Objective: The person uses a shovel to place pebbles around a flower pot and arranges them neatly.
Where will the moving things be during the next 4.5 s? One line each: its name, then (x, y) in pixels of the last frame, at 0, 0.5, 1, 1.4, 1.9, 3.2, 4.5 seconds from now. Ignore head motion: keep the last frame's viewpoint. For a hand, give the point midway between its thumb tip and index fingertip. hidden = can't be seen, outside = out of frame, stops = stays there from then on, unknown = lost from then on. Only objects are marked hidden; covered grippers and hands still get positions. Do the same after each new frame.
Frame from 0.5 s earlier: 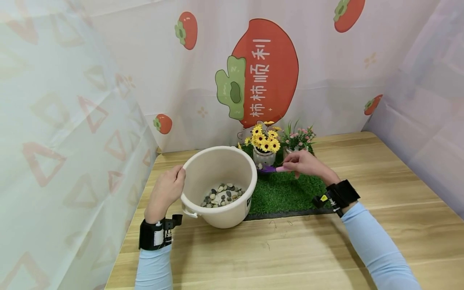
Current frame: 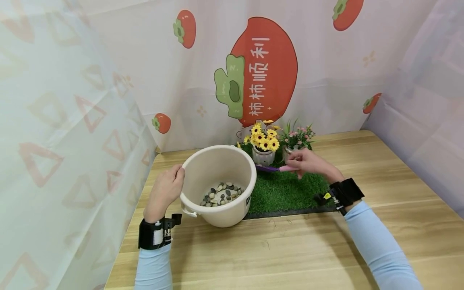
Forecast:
purple shovel with pink handle: (273, 169) (275, 169) (276, 167) (279, 164) (280, 163) (278, 150) (269, 142)
right hand: (285, 166) (288, 164) (291, 163) (295, 159) (296, 157) (297, 145) (287, 130)

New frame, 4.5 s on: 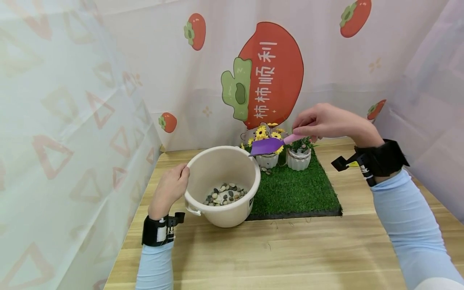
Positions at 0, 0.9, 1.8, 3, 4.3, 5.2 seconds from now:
purple shovel with pink handle: (274, 144) (255, 157) (244, 168) (247, 184) (242, 191) (224, 195)
right hand: (292, 134) (262, 146) (245, 157) (242, 166) (240, 185) (227, 189)

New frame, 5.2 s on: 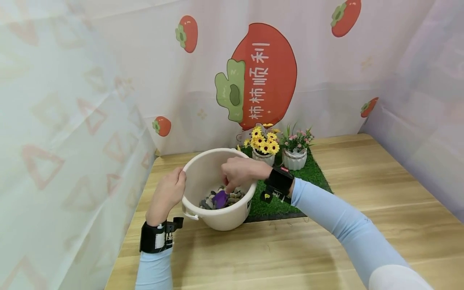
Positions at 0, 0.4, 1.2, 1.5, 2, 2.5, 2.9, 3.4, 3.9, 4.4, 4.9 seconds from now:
purple shovel with pink handle: (221, 197) (215, 195) (212, 190) (212, 188) (212, 185) (213, 183) (216, 176) (222, 168) (229, 163) (235, 161) (244, 155)
scoop of pebbles: (210, 201) (202, 199) (198, 194) (197, 191) (195, 188) (195, 186) (199, 179) (205, 170) (211, 165) (218, 162) (228, 156)
right hand: (224, 191) (220, 190) (218, 184) (219, 182) (222, 180) (224, 177) (229, 170) (237, 161) (243, 156) (250, 154) (261, 148)

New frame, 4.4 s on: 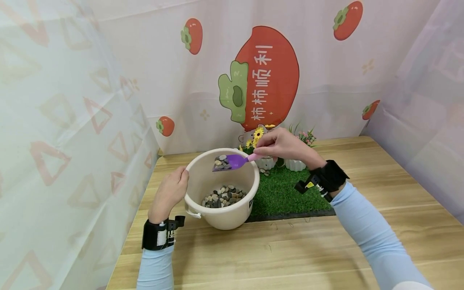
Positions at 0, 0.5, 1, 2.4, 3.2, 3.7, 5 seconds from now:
purple shovel with pink handle: (238, 161) (247, 155) (256, 152) (280, 153) (282, 163) (284, 165) (285, 168)
scoop of pebbles: (221, 162) (231, 156) (239, 152) (263, 151) (267, 161) (269, 163) (271, 166)
right hand: (252, 154) (263, 148) (272, 145) (298, 148) (299, 159) (300, 164) (300, 167)

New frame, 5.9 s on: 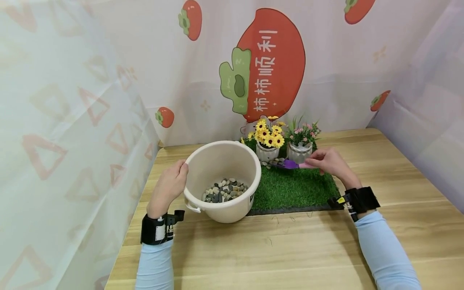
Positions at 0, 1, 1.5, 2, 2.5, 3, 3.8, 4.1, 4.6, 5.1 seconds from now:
purple shovel with pink handle: (291, 164) (293, 163) (293, 164) (298, 157) (299, 156) (294, 158) (282, 147) (277, 145) (269, 146) (258, 150)
right hand: (304, 163) (303, 160) (302, 159) (312, 153) (317, 149) (316, 153) (306, 137) (300, 133) (288, 131) (271, 133)

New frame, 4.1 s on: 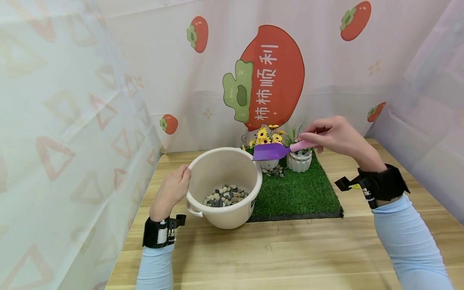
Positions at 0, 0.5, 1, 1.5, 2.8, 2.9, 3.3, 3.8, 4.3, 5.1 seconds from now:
purple shovel with pink handle: (278, 151) (270, 152) (260, 156) (255, 162) (244, 173) (243, 173) (241, 178) (237, 183) (236, 187) (231, 190)
right hand: (300, 140) (288, 138) (272, 140) (264, 146) (245, 158) (243, 160) (239, 164) (233, 170) (231, 176) (229, 182)

